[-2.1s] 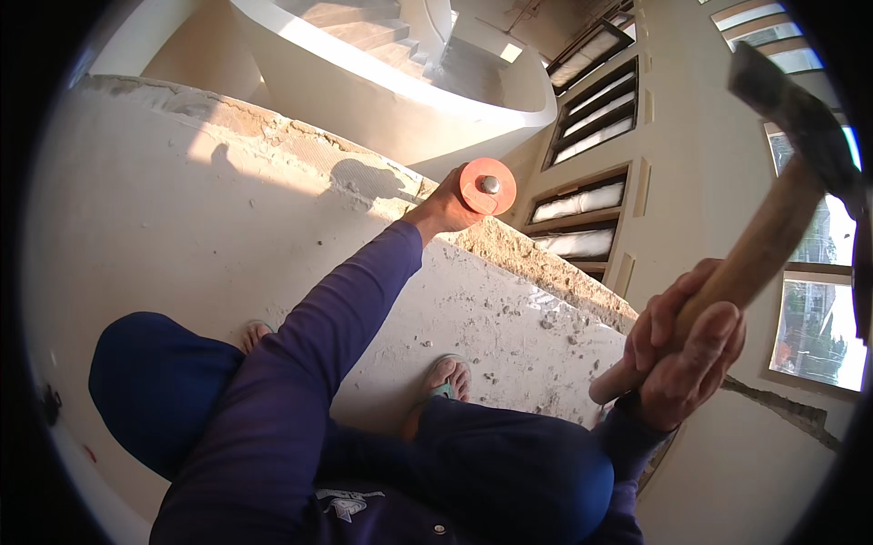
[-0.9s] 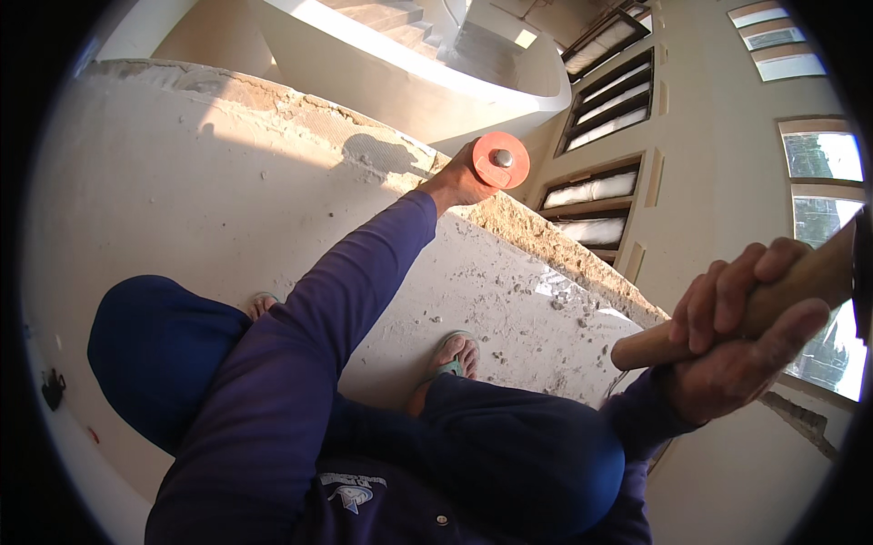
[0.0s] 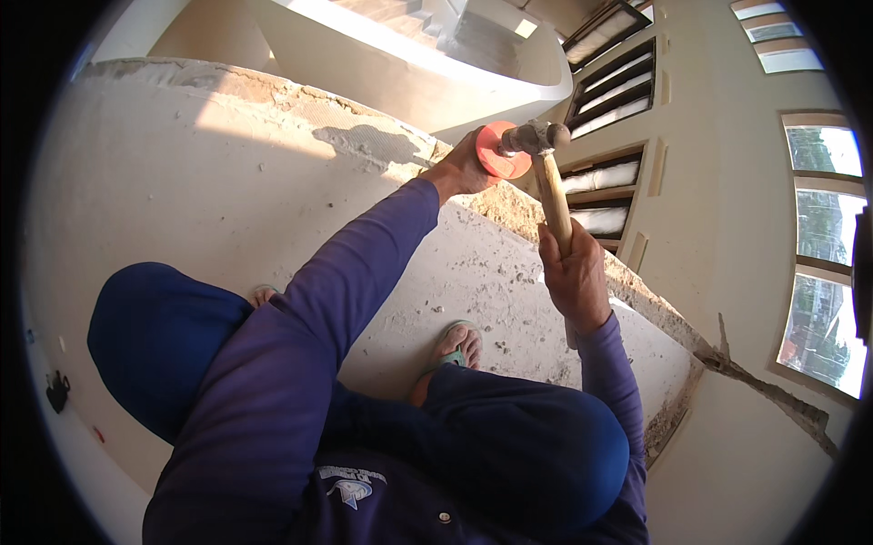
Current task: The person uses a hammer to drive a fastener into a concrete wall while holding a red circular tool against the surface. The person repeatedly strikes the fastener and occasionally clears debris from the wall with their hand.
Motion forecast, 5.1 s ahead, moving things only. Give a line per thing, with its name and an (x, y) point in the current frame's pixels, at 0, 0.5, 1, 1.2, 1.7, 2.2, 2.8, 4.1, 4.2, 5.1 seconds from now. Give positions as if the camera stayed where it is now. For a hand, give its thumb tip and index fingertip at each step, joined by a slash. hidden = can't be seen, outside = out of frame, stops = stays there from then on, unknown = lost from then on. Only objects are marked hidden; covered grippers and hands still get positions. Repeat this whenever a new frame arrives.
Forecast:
chisel with red hand guard: (499, 151) (495, 156) (503, 155) (507, 156) (497, 155) (501, 160) (454, 135) (452, 133) (448, 135) (432, 128)
ball-peen hammer with wooden handle: (557, 211) (738, 332) (798, 371) (559, 218) (757, 315) (755, 348) (534, 312) hidden hidden (509, 354)
broken concrete chunk: hidden hidden hidden hidden hidden hidden (486, 175) (480, 176) (467, 173) (578, 339)
left hand: (515, 174)/(519, 152) (503, 174)/(504, 150) (512, 174)/(511, 150) (524, 174)/(525, 158) (506, 172)/(506, 148) (509, 179)/(511, 152) (489, 151)/(475, 156) (483, 143)/(469, 152) (480, 143)/(467, 153) (467, 133)/(446, 142)
right hand: (539, 227)/(552, 235) (745, 344)/(723, 285) unknown

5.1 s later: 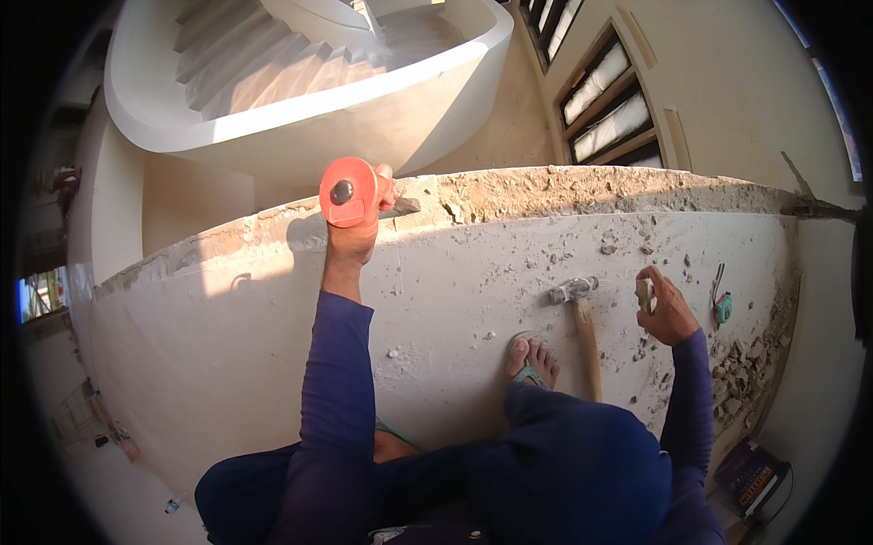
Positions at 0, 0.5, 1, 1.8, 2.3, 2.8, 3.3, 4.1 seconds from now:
chisel with red hand guard: (352, 193) (386, 196) (427, 184) (439, 176) (446, 170) (445, 171) (449, 168) (438, 179)
ball-peen hammer with wooden handle: (585, 334) (583, 321) (667, 258) (734, 324) hidden hidden hidden (770, 441)
left hand: (386, 170)/(375, 195) (422, 184)/(416, 200) (450, 197)/(437, 172) (464, 195)/(450, 162) (467, 189)/(452, 159) (466, 189)/(447, 156) (474, 190)/(453, 154) (461, 194)/(445, 165)
right hand: (643, 316)/(643, 281) (573, 339)/(592, 330) (657, 315)/(645, 247) (650, 344)/(624, 232) unknown

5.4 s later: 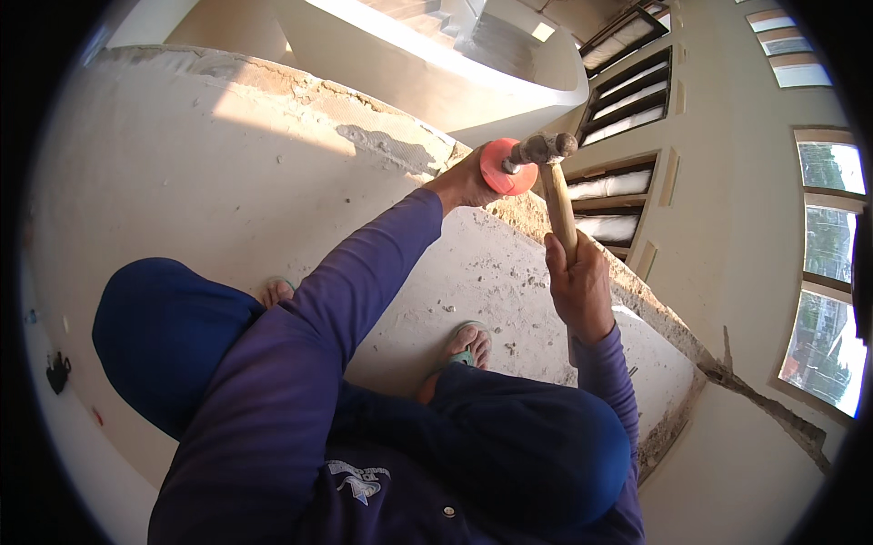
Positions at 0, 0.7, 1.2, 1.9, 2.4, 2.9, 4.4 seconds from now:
chisel with red hand guard: (506, 168) (492, 164) (500, 164) (489, 159) (496, 160) (498, 158) (480, 160)
ball-peen hammer with wooden handle: (561, 218) (599, 197) (554, 211) (622, 172) (556, 204) (549, 212) (592, 157)
left hand: (526, 188)/(527, 171) (505, 187)/(506, 158) (520, 172)/(525, 157) (499, 171)/(502, 155) (520, 167)/(516, 157) (521, 175)/(519, 167) (493, 180)/(498, 161)
right hand: (551, 247)/(562, 257) (596, 219)/(593, 256) (551, 234)/(569, 248) (627, 208)/(614, 249) (559, 234)/(580, 254) (545, 237)/(566, 252) (566, 214)/(576, 220)

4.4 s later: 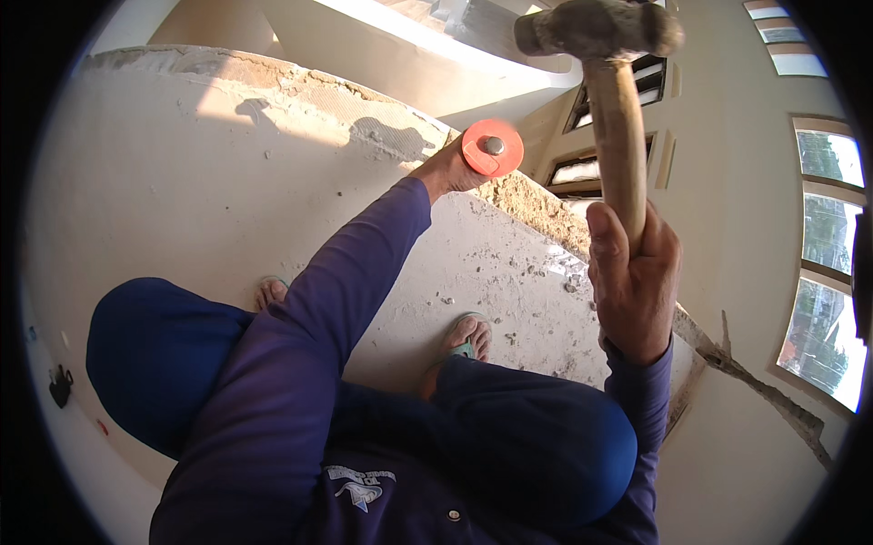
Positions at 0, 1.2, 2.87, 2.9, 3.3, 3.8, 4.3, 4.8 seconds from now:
chisel with red hand guard: (491, 149) (478, 143) (447, 108) (446, 110) (445, 107) (447, 101) (448, 114) (440, 107)
ball-peen hammer with wooden handle: (621, 157) (543, 335) (531, 351) stops
left hand: (504, 170)/(509, 150) (499, 171)/(497, 161) (479, 114)/(458, 126) (478, 113)/(456, 125) (475, 109)/(454, 124) (478, 106)/(459, 118) (485, 122)/(465, 131) (470, 110)/(450, 123)
right hand: (586, 212)/(593, 218) (513, 347)/(518, 360) (515, 254)/(535, 254) (513, 234)/(534, 230) (455, 183)/(484, 164) (474, 181)/(488, 161) (484, 188)/(491, 165) (505, 202)/(509, 195)

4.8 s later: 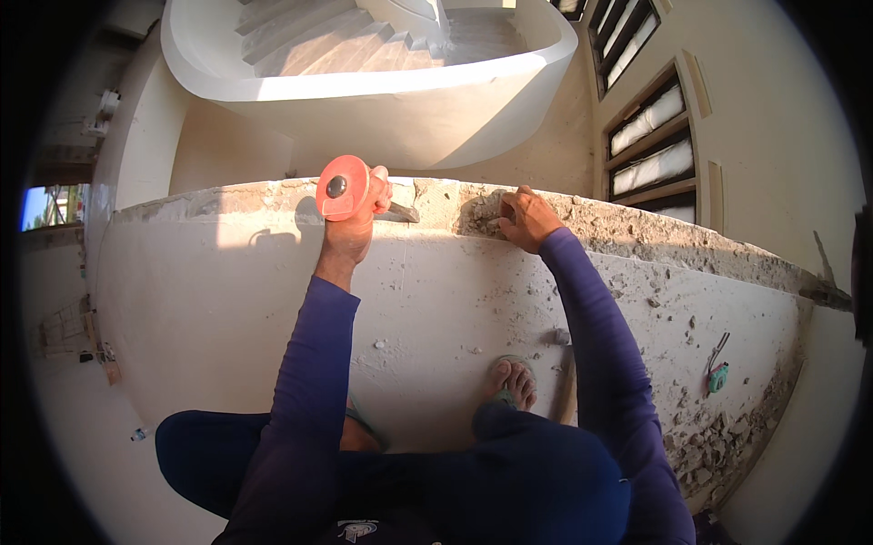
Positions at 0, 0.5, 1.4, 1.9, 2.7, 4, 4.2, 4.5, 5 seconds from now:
chisel with red hand guard: (349, 189) (356, 189) (348, 186) (349, 185) (349, 187) (357, 169) (371, 166) (363, 173) (351, 169)
left hand: (381, 172)/(368, 197) (388, 170)/(374, 195) (382, 168)/(369, 191) (381, 165)/(371, 190) (383, 169)/(370, 190) (389, 154)/(376, 173) (407, 157)/(391, 173) (398, 160)/(383, 179) (385, 157)/(370, 166)
right hand: (503, 224)/(506, 214) (464, 233)/(463, 218) (473, 219)/(466, 201) (487, 237)/(472, 224) (535, 240)/(533, 230) (620, 354)/(633, 334) (633, 242)/(643, 235) (585, 237)/(598, 234) (536, 229)/(584, 193)

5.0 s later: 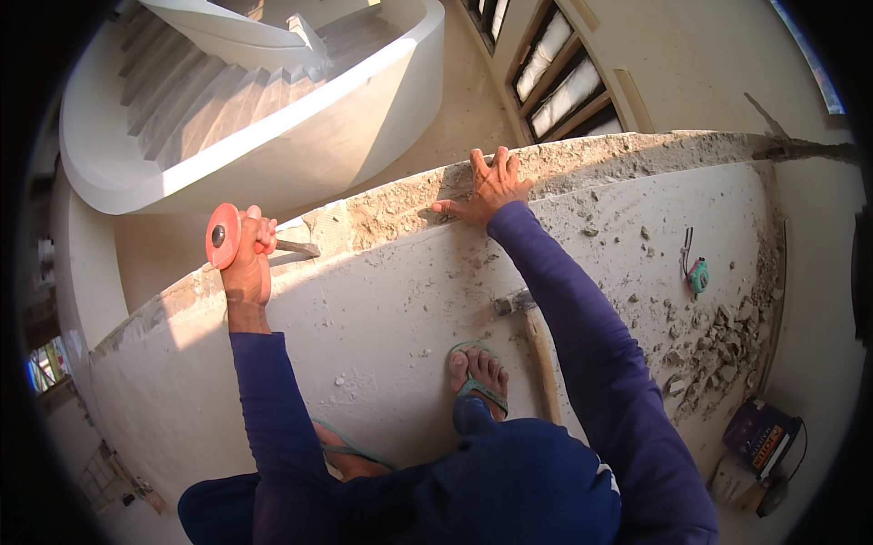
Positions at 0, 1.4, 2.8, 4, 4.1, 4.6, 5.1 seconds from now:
chisel with red hand guard: (233, 237) (240, 233) (243, 218) (272, 217) (289, 211) (414, 142) (277, 188)
ball-peen hammer with wooden handle: (539, 343) (539, 343) (539, 343) (552, 339) (549, 330) (534, 326) (357, 391)
left hand: (258, 211)/(248, 225) (263, 204)/(257, 231) (259, 187)/(250, 217) (265, 231)/(261, 218) (279, 225)/(278, 213) (414, 184)/(417, 144) (302, 215)/(306, 188)
right hand: (440, 210)/(477, 152) (517, 189)/(512, 187) (643, 242)/(656, 229) (533, 326)/(554, 328) (535, 323)/(557, 332) (531, 330)/(551, 328) (386, 399)/(393, 379)

